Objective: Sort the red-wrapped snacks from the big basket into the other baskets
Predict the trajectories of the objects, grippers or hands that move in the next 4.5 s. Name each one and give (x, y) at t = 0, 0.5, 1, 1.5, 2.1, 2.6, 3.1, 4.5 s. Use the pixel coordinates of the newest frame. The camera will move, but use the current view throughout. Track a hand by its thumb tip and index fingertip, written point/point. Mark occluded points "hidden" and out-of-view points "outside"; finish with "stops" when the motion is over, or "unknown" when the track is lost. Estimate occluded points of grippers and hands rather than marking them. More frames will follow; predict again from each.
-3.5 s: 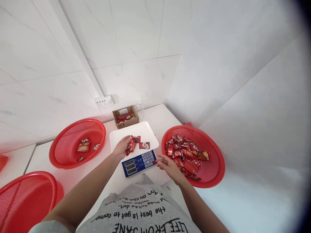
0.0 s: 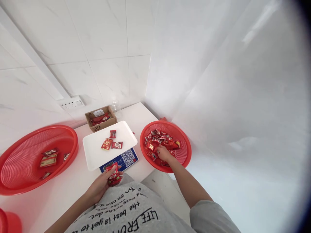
small dark red candy: hidden hidden hidden hidden hidden (144, 153) (120, 174) (116, 139)
left hand: (117, 166)/(119, 166) (116, 167)/(118, 168) (117, 166)/(118, 168) (116, 166)/(118, 168) (116, 166)/(118, 169) (118, 167)/(119, 168) (122, 173)/(121, 170) (114, 170)/(114, 170)
right hand: (158, 154)/(155, 148) (159, 150)/(155, 147) (161, 148)/(158, 146) (160, 152)/(159, 147) (158, 144)/(161, 149) (145, 146)/(147, 153) (119, 170)/(122, 172) (121, 149)/(122, 146)

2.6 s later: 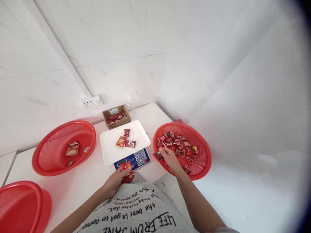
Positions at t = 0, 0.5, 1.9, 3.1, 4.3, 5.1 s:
red plastic mesh basket: (64, 148) (64, 148) (64, 148) (64, 148) (64, 148) (11, 173)
bright red snack packet with white print: (127, 172) (127, 170) (124, 174) (153, 163) (156, 168) (154, 171)
small dark red candy: (158, 155) (134, 173) (131, 138) stops
left hand: (132, 166)/(132, 167) (135, 172)/(134, 169) (128, 168)/(128, 168) (98, 162)/(94, 156) (61, 182)/(56, 166) (41, 184)/(36, 188)
right hand: (159, 148)/(160, 154) (132, 168)/(135, 171) (135, 148)/(135, 145) (153, 151)/(152, 153) (152, 155)/(151, 156) (150, 158)/(149, 159)

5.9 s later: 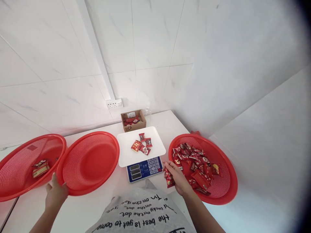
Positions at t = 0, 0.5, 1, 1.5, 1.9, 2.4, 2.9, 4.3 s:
red plastic mesh basket: (83, 169) (93, 155) (97, 140) (97, 145) stops
bright red snack packet with white print: (169, 177) (178, 173) (178, 172) (178, 172) (178, 169) (178, 169) (178, 170) (146, 170)
red and gold snack packet: (137, 146) (137, 146) (137, 146) (137, 146) (142, 141) (124, 139) (103, 138) (84, 153)
red and white candy: (145, 150) (145, 150) (145, 150) (145, 150) (150, 143) (130, 143) (108, 142) (96, 156)
right hand: (164, 163)/(163, 163) (175, 164)/(175, 162) (173, 167)/(173, 163) (174, 166)/(172, 164) (174, 166)/(172, 165) (174, 166)/(172, 165) (174, 166)/(172, 166) (182, 161)/(183, 153)

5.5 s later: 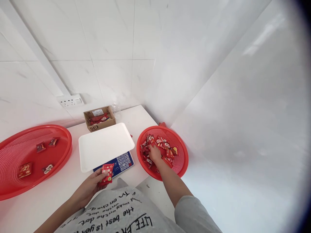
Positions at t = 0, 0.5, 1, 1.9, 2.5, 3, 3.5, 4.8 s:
bright red snack packet with white print: (106, 174) (102, 170) (100, 154) stops
red KitKat-style packet: hidden (157, 153) (147, 152) (112, 175) (104, 179) (105, 179) (103, 182) (102, 169)
small red wrapped sweet: hidden hidden hidden hidden hidden hidden (158, 147) (123, 175)
left hand: (109, 173)/(110, 168) (104, 167)/(105, 165) (102, 162)/(98, 158) (114, 172)/(118, 172) (107, 172)/(110, 174) (108, 173)/(111, 173) (107, 174)/(109, 173) (105, 163)/(103, 164)
right hand: (148, 151)/(148, 146) (157, 148)/(156, 149) (150, 150)/(149, 151) (110, 180)/(107, 175) (141, 146)/(142, 142) (156, 149)/(155, 146) (158, 148)/(157, 146) (122, 166)/(124, 168)

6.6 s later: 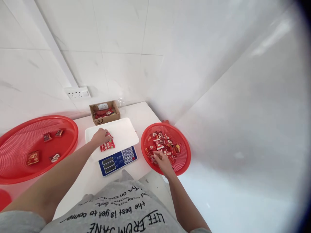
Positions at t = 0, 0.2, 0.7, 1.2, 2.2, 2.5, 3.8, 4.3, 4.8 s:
red KitKat-style packet: (108, 136) (102, 133) (102, 160) (104, 162) (108, 168) stops
small red wrapped sweet: hidden hidden (109, 157) (113, 157) (117, 163) stops
left hand: (112, 136)/(109, 134) (107, 132)/(105, 131) (101, 153)/(108, 152) (103, 155)/(111, 154) (108, 160)/(116, 160) (108, 161)/(115, 160) stops
right hand: (154, 154)/(152, 152) (154, 157)/(153, 154) (151, 157)/(150, 146) (156, 165)/(153, 154) (166, 145)/(163, 145) (159, 154)/(159, 152) (148, 155)/(147, 148) (152, 149)/(150, 144) (151, 156)/(148, 152)

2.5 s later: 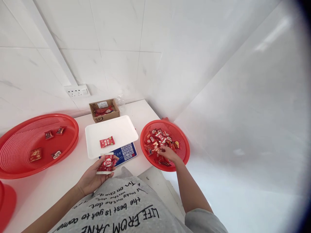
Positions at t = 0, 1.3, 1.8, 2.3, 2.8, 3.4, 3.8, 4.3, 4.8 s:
red KitKat-style packet: (106, 164) (106, 164) (106, 164) (107, 165) (108, 164) (105, 134) (109, 132) stops
small red wrapped sweet: (115, 159) (115, 160) (115, 160) (115, 160) (116, 159) (103, 147) (96, 140) (97, 141) (91, 142)
left hand: (107, 156)/(114, 155) (107, 157)/(114, 157) (108, 156)/(114, 157) (109, 156)/(115, 157) (109, 155)/(115, 157) (106, 129)/(108, 131) (102, 137)/(101, 136) (103, 142)/(101, 135) (96, 144)/(97, 139)
right hand: (158, 150)/(158, 148) (148, 151)/(146, 144) (152, 145)/(149, 141) (150, 153)/(148, 149) (153, 150)/(150, 150) (156, 154)/(151, 151) (155, 156)/(152, 154) (152, 155)/(151, 155) (152, 155)/(150, 154)

